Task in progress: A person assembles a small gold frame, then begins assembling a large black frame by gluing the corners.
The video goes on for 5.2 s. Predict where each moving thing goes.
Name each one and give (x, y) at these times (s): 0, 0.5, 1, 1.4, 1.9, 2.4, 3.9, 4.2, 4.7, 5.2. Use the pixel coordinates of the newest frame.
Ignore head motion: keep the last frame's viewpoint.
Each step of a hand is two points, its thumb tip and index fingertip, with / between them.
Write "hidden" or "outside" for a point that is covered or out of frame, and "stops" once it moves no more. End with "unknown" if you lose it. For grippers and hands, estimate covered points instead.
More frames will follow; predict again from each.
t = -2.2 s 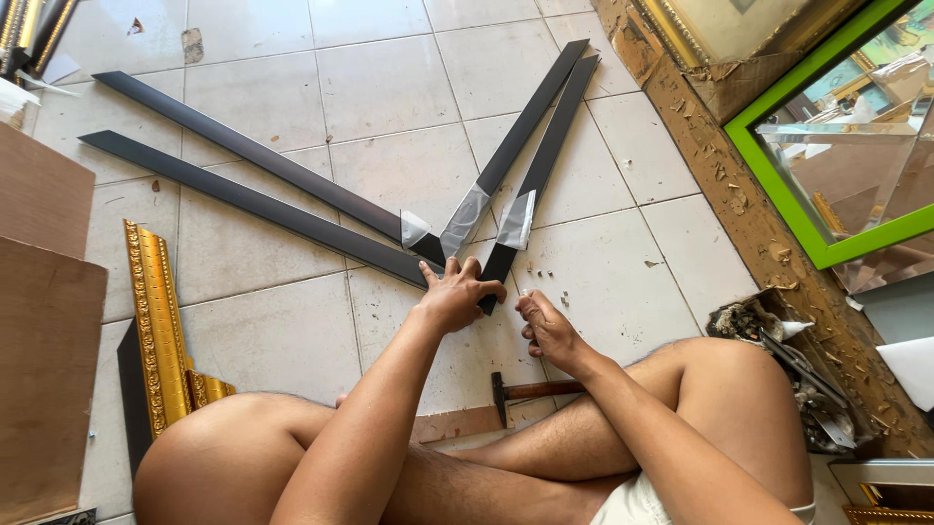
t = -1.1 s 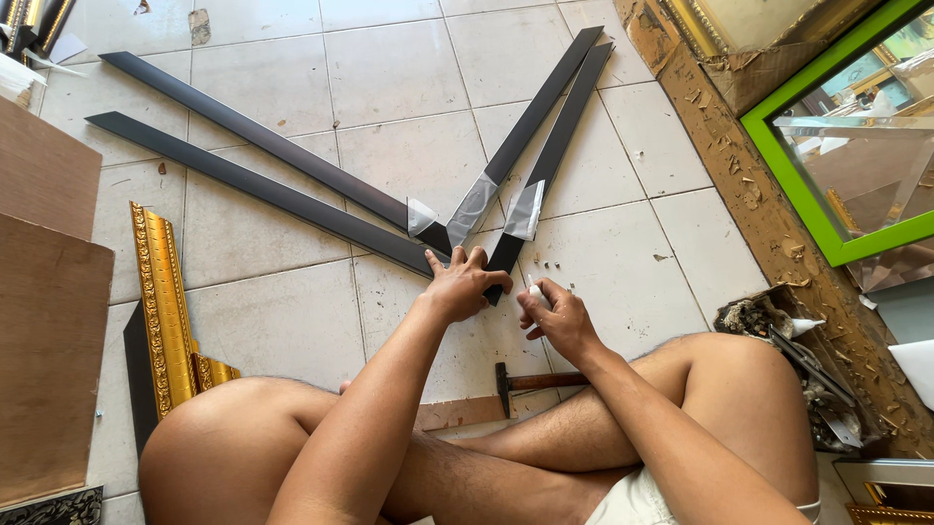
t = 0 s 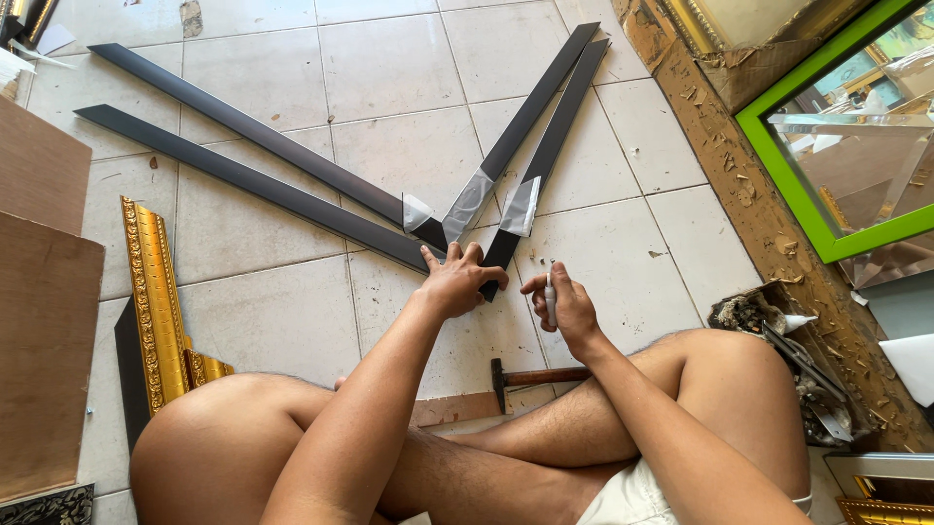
small white glue bottle: (550, 298) (533, 298) (533, 299) (544, 299) (539, 300) (520, 304) (508, 316) (508, 317) (508, 317) (578, 263)
right hand: (556, 261)/(524, 290) (513, 304)/(512, 289) (520, 305)/(519, 307) (517, 311)/(529, 309) (521, 319)/(521, 307) (514, 311)/(520, 307) (504, 322)/(519, 324) (505, 323)/(519, 325) (505, 323)/(520, 325) (570, 267)/(582, 258)

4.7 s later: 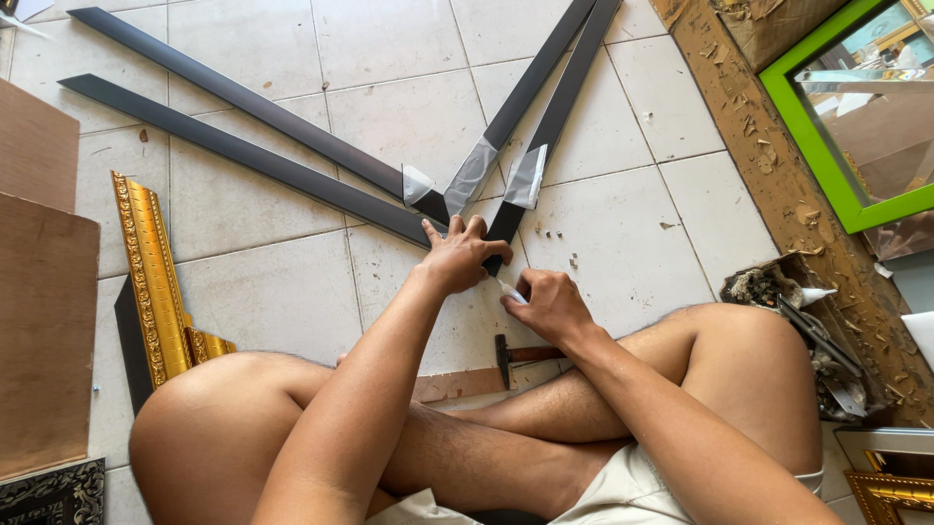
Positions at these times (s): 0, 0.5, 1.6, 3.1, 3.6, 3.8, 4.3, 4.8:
small white glue bottle: (511, 292) (584, 236) (598, 243) stops
long black frame strip: (267, 165) (267, 165) (266, 162) (276, 167) (286, 179) (286, 191) (277, 192) (266, 95)
short black frame strip: (546, 130) (548, 130) (545, 128) (548, 128) (562, 134) (566, 146) (566, 162) (729, 66)
left hand: (485, 276)/(502, 263) (485, 276)/(503, 263) (484, 275)/(500, 262) (481, 278)/(484, 217) (488, 287)/(488, 230) (494, 308)/(487, 222) (378, 231)/(354, 228) (368, 185)/(346, 157)
right hand: (508, 298)/(523, 300) (575, 239)/(588, 230) (512, 268)/(544, 235) (542, 253)/(537, 249) (532, 226)/(515, 223) (531, 226)/(505, 230) (509, 241)/(498, 246) (513, 259)/(508, 229)

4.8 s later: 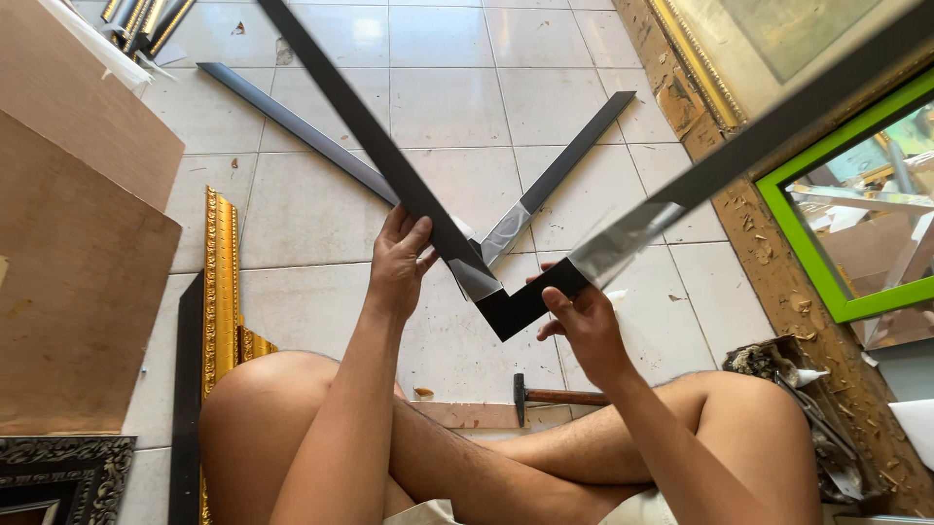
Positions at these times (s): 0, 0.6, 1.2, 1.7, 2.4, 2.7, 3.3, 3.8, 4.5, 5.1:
long black frame strip: (372, 139) (465, 124) (449, 124) (444, 134) (446, 137) (442, 132) (432, 129) (432, 132) (389, 140) (349, 201)
short black frame strip: (730, 160) (777, 405) (658, 455) (624, 472) (625, 473) (620, 474) (629, 468) (630, 467) (752, 259) (602, 191)
left hand: (436, 217)/(418, 194) (505, 222)/(473, 156) (494, 224)/(447, 123) (485, 236)/(438, 130) (485, 240)/(439, 134) (481, 238)/(436, 133) (478, 230)/(429, 128) (476, 233)/(431, 132) (468, 227)/(443, 195) (465, 236)/(426, 243)
right hand: (548, 290)/(544, 267) (550, 351)/(573, 316) (544, 355)/(564, 328) (510, 393)/(532, 356) (508, 390)/(532, 355) (580, 324)/(581, 312) (614, 327)/(655, 293) (597, 317)/(628, 297) (589, 298)/(567, 289) (555, 249)/(539, 256)

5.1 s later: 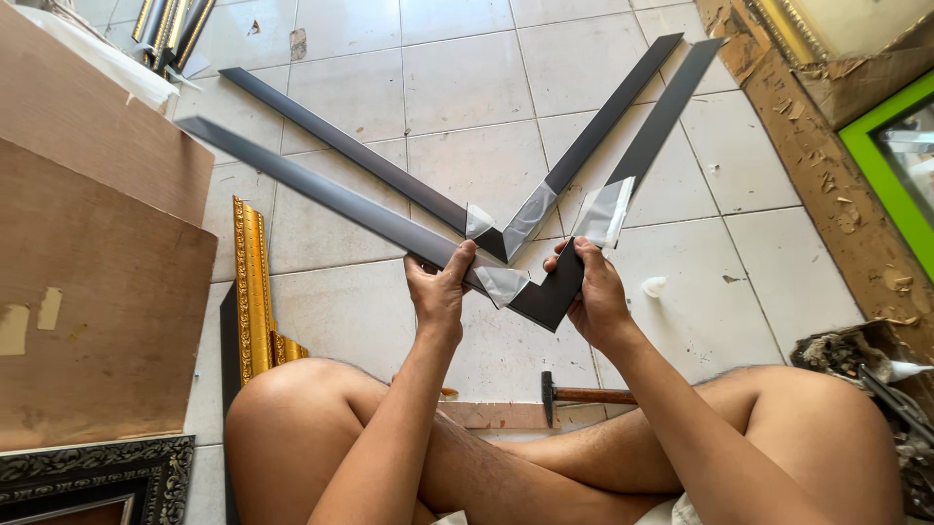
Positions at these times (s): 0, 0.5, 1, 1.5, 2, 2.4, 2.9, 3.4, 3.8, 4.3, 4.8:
long black frame strip: (350, 207) (373, 210) (373, 207) (372, 208) (370, 207) stops
short black frame strip: (630, 168) (623, 182) (623, 179) (626, 179) (629, 182) (618, 178) stops
left hand: (473, 234)/(437, 241) (482, 236)/(452, 247) (532, 273)/(514, 279) (515, 267)/(509, 277) (516, 265)/(509, 277) (517, 269)/(505, 279) (524, 278)/(496, 276) (529, 279)/(508, 318) (517, 285)/(503, 323) (521, 293)/(520, 318) (523, 291)/(488, 277)
right hand: (578, 238)/(560, 247) (574, 241)/(557, 248) (562, 253)/(544, 273) (559, 251)/(544, 273) (560, 252)/(546, 272) (552, 263)/(547, 283) (556, 269)/(553, 285) (559, 274)/(561, 313) (563, 273)/(570, 312) (559, 276)/(560, 309) (555, 280)/(558, 309)

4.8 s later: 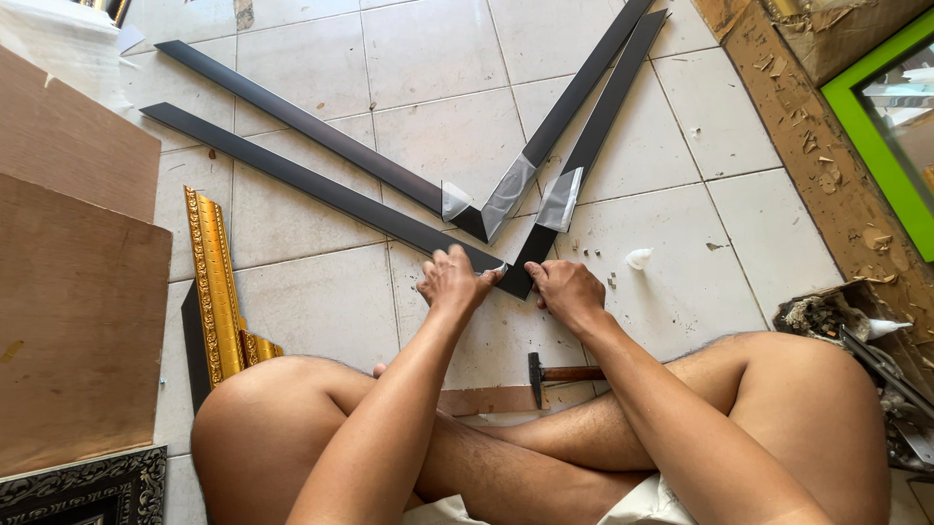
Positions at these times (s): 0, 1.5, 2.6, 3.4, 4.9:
small white glue bottle: (638, 260) (638, 260) (638, 260) (551, 312) (547, 312)
left hand: (498, 273)/(461, 260) (499, 294)/(545, 259) (500, 290)/(541, 276) stops
right hand: (530, 260)/(534, 290) (526, 284)/(529, 293) (656, 268)/(673, 258) (547, 323)/(562, 317) (540, 318)/(557, 319)

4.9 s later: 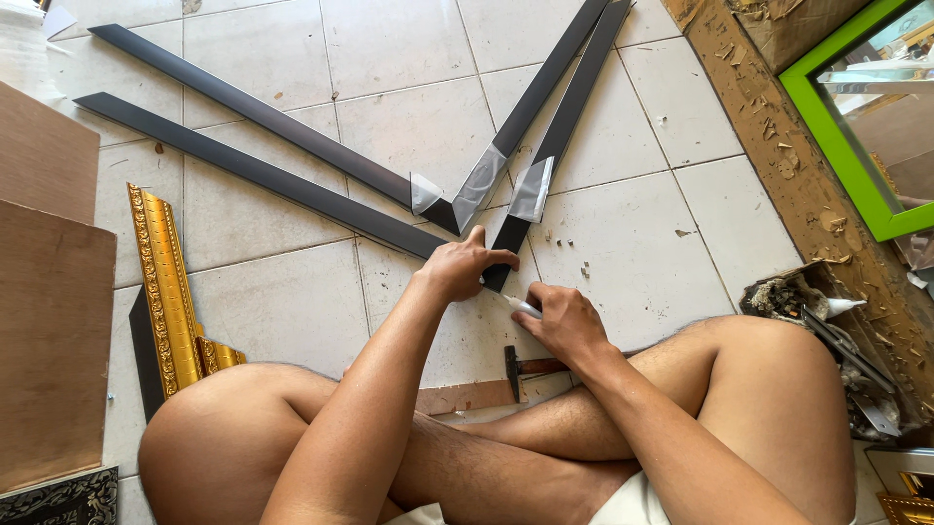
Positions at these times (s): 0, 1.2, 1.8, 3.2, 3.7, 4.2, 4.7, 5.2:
small white glue bottle: (522, 306) (619, 237) (607, 236) stops
left hand: (476, 287)/(514, 267) (475, 290)/(513, 270) (475, 286)/(512, 268) (473, 283)/(511, 267) (481, 289)/(512, 268) (492, 294)/(511, 269) (469, 299)/(492, 235) (469, 301)/(484, 251)
right hand: (516, 312)/(533, 313) (609, 241)/(622, 227) (540, 284)/(573, 254) (516, 273)/(514, 277) (572, 262)/(553, 276) (562, 266)/(547, 278) (559, 266)/(546, 274) (528, 235)/(515, 237)

